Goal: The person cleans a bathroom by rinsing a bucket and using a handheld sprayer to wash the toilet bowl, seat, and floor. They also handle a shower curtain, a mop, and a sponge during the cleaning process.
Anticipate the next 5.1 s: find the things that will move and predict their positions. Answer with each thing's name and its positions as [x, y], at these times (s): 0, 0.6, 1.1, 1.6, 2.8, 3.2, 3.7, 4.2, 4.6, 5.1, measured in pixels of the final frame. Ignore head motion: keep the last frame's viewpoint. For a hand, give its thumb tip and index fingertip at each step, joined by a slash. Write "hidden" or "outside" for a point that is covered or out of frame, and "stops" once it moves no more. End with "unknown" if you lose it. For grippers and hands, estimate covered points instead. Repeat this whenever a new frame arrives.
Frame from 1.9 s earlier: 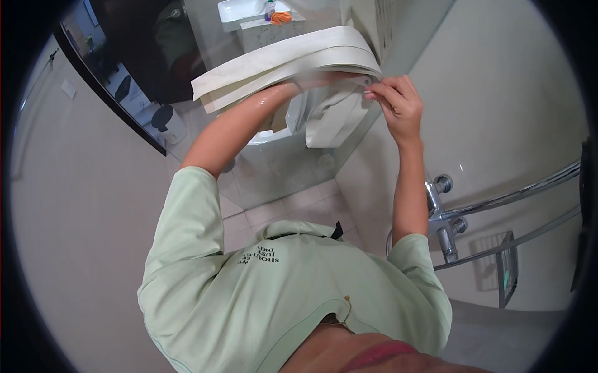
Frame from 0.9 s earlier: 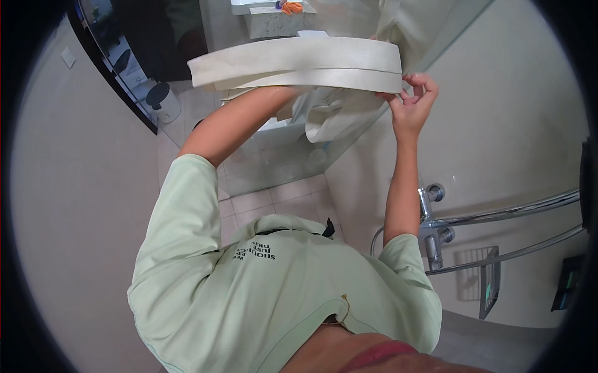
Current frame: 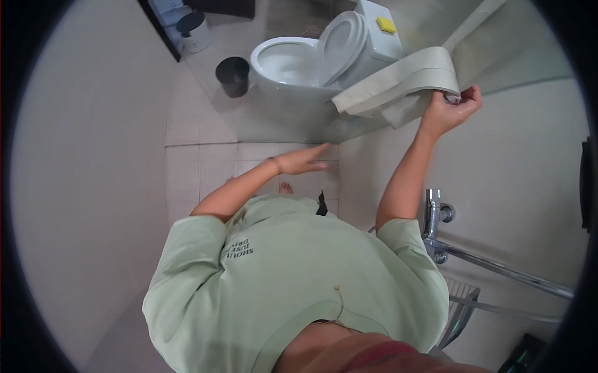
cream shower curtain: [416, 82] [318, 83] stops
black bucket: [233, 76] [233, 76] [233, 76] [233, 76] [227, 70] [232, 69] [233, 52] [227, 62] [217, 74] [213, 75]
white pedal bin with gray lid: [193, 32] [193, 32] [193, 32] [193, 32] [193, 32] [187, 30] [183, 10] [148, 31] stops
left hand: [323, 169]/[329, 148] [157, 172]/[158, 168] [163, 107]/[167, 104] [138, 80]/[141, 80] [175, 43]/[178, 49] [181, 39]/[181, 41] [176, 8]/[176, 12] [141, 35]/[144, 38] [154, 38]/[161, 37] [179, 38]/[181, 43]
right hand: [439, 79]/[472, 84] [382, 124]/[406, 125] [248, 198]/[256, 199] [201, 140]/[206, 140] [220, 73]/[219, 72] [222, 68]/[222, 67] [225, 48]/[227, 47] [221, 57]/[222, 58] [209, 70]/[209, 73] [213, 65]/[214, 70]

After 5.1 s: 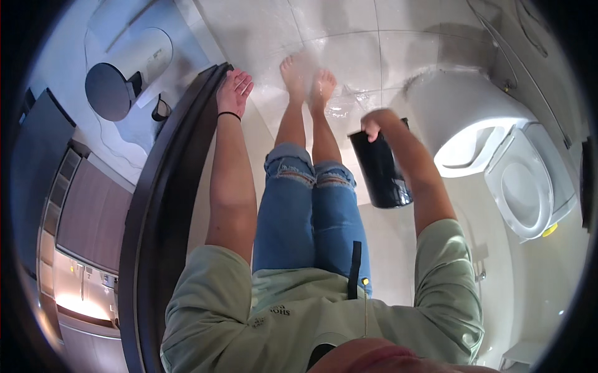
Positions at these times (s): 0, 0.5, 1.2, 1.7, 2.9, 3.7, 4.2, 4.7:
black bucket: [381, 168] [371, 71] [390, 30] [458, 86] [453, 39] [435, 31] [433, 30] [394, 30]
chrome handheld sprayer: [574, 151] [574, 151] [574, 151] [574, 151] [557, 186] [529, 172] [517, 172] [513, 178]
left hand: [229, 71]/[239, 70] [245, 88]/[248, 85] [378, 115]/[392, 88] [459, 122]/[452, 105] [462, 51]/[446, 37] [446, 40]/[436, 22] [444, 48]/[443, 36] [378, 50]/[384, 47]
right hand: [371, 140]/[367, 134] [398, 59]/[397, 48] [405, 111]/[401, 102] [559, 169]/[559, 163] [562, 196]/[559, 178] [526, 176]/[505, 163] [515, 174]/[497, 166] [514, 180]/[495, 176]

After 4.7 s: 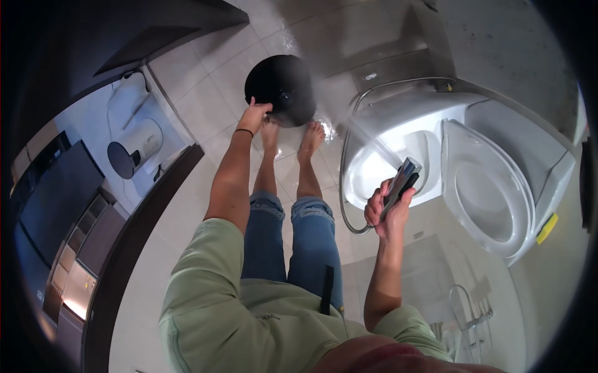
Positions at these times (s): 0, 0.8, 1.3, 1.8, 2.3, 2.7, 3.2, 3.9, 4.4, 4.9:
black bucket: [281, 90] [269, 118] [285, 117] [314, 96] [306, 97] [289, 66] [284, 82] [68, 219] [96, 145] [92, 147]
chrome handheld sprayer: [400, 185] [376, 173] [384, 164] [373, 186] [394, 181] [383, 202] [378, 226] [338, 229] [241, 181] [226, 143]
left hand: [264, 113]/[271, 109] [272, 153]/[281, 144] [260, 145]/[257, 142] [285, 123]/[282, 124] [280, 123]/[277, 122] [291, 109]/[294, 104] [261, 91]/[268, 93] [222, 114]/[239, 103] [197, 117]/[198, 111] [161, 120]/[165, 111]
right hand: [417, 189]/[382, 192] [401, 186]/[367, 192] [411, 174]/[372, 186] [389, 193]/[356, 206] [412, 185]/[377, 196] [405, 209]/[370, 215] [395, 241]/[366, 226] [365, 236]/[354, 212] [252, 182]/[274, 178] [232, 151]/[252, 145]

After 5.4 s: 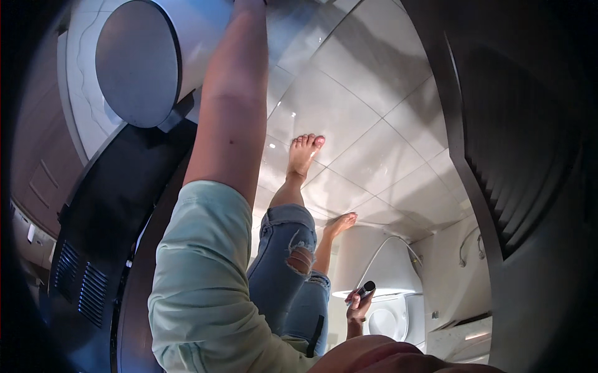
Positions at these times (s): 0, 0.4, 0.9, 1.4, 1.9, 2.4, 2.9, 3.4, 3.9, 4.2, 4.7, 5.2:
black bucket: [286, 5] [283, 3] outside stops
chrome handheld sprayer: [363, 292] [357, 303] [383, 335] [381, 357] [379, 353] [398, 349] [409, 343] [417, 345] [422, 340] [417, 341] [394, 351] [392, 351]
long-handled broom and dustpan set: hidden hidden hidden hidden [543, 294] [543, 294] [543, 294] hidden hidden outside outside outside
left hand: outside [268, 2]/outside [423, 342]/[427, 338] [508, 360]/[519, 354] outside outside outside unknown
right hand: [354, 296]/[362, 287] [350, 308]/[364, 296] [383, 336]/[383, 331] [381, 362]/[378, 352] [381, 357]/[378, 348] [400, 353]/[394, 345] [410, 346]/[404, 340] [419, 347]/[415, 340] [424, 342]/[417, 339] [416, 343]/[410, 340] [394, 353]/[390, 348] [390, 354]/[387, 348]

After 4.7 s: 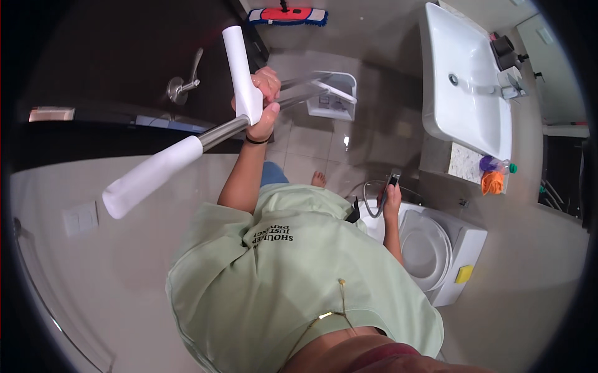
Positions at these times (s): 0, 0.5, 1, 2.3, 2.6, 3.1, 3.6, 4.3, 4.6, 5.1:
chrome handheld sprayer: [392, 185] [384, 182] [369, 173] hidden hidden hidden hidden hidden hidden hidden
long-handled broom and dustpan set: [285, 95] [282, 162] [249, 174] hidden [122, 84] [153, 69] [173, 59] [177, 56] [176, 63] [171, 67]
left hand: [277, 105]/[266, 94] [283, 172]/[274, 163] [241, 173]/[233, 171] unknown
right hand: [391, 183]/[385, 187] [382, 183]/[378, 187] [365, 172]/[365, 178] unknown

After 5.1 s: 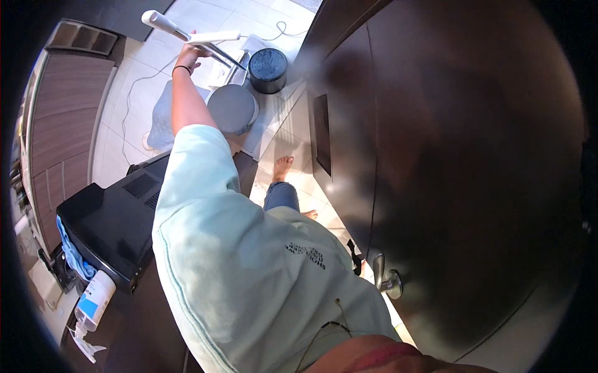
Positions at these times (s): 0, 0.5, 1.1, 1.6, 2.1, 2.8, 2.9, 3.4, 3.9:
chrome handheld sprayer: hidden hidden hidden [397, 283] [386, 298] [408, 281] [412, 279] [424, 277] [416, 285]
dark brown door: [439, 177] [439, 177] [439, 177] [396, 156] [358, 185] [297, 196] [297, 196] [288, 202] [238, 209]
left hand: [212, 53]/[196, 33] [226, 62]/[193, 52] [317, 198]/[315, 195] [349, 214]/[354, 202] [325, 227]/[327, 219] [309, 227]/[310, 220] [309, 227]/[310, 221] [306, 230]/[309, 223] [277, 226]/[282, 219]

